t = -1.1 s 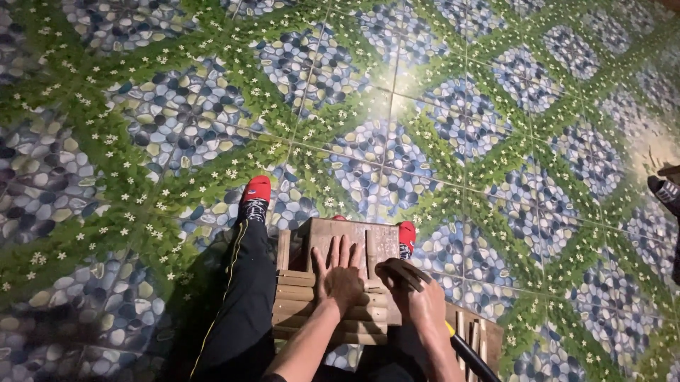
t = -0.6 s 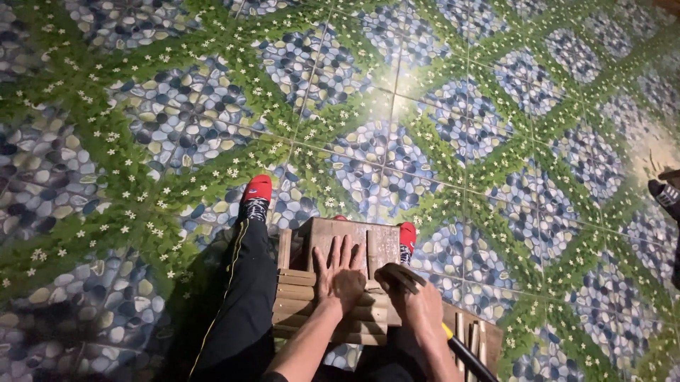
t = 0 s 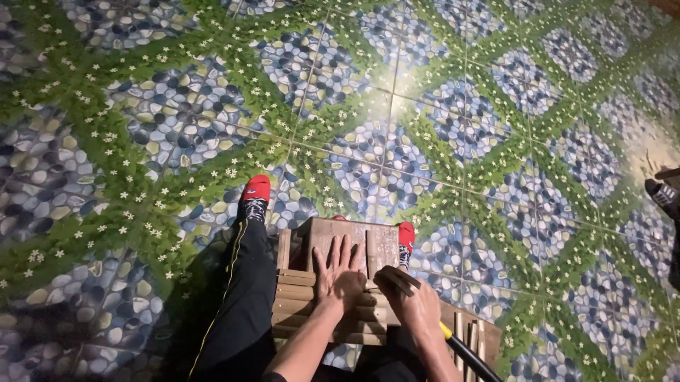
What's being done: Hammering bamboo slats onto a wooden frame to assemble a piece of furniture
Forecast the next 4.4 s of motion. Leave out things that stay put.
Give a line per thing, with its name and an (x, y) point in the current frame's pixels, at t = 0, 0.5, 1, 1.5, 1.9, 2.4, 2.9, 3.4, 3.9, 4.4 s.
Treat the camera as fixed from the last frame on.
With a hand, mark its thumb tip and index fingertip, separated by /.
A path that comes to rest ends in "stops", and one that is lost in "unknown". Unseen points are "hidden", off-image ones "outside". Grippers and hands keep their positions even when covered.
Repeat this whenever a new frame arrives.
left hand: (355, 271)/(362, 241) (368, 271)/(363, 243) (361, 273)/(364, 244) (366, 272)/(364, 244) (363, 268)/(363, 246) (362, 269)/(363, 245) stops
right hand: (381, 281)/(385, 280) (384, 284)/(389, 285) (380, 286)/(383, 291) (380, 286)/(383, 293) (379, 282)/(382, 277) (377, 282)/(378, 285) (375, 282)/(382, 288) (372, 285)/(377, 288) (400, 280)/(398, 286) (399, 287)/(402, 268)

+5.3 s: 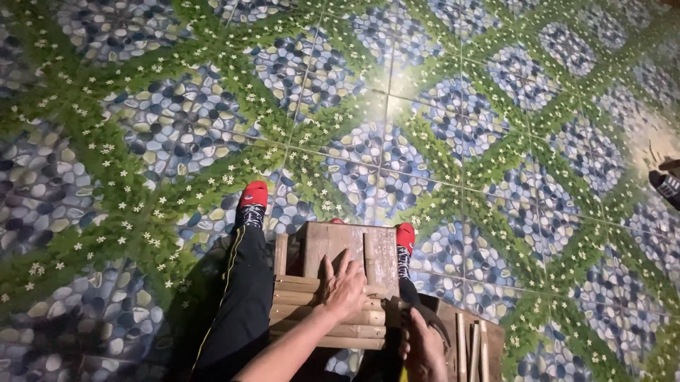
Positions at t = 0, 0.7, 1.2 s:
left hand: (360, 293)/(361, 287) (369, 318)/(366, 299) (349, 337)/(362, 310)

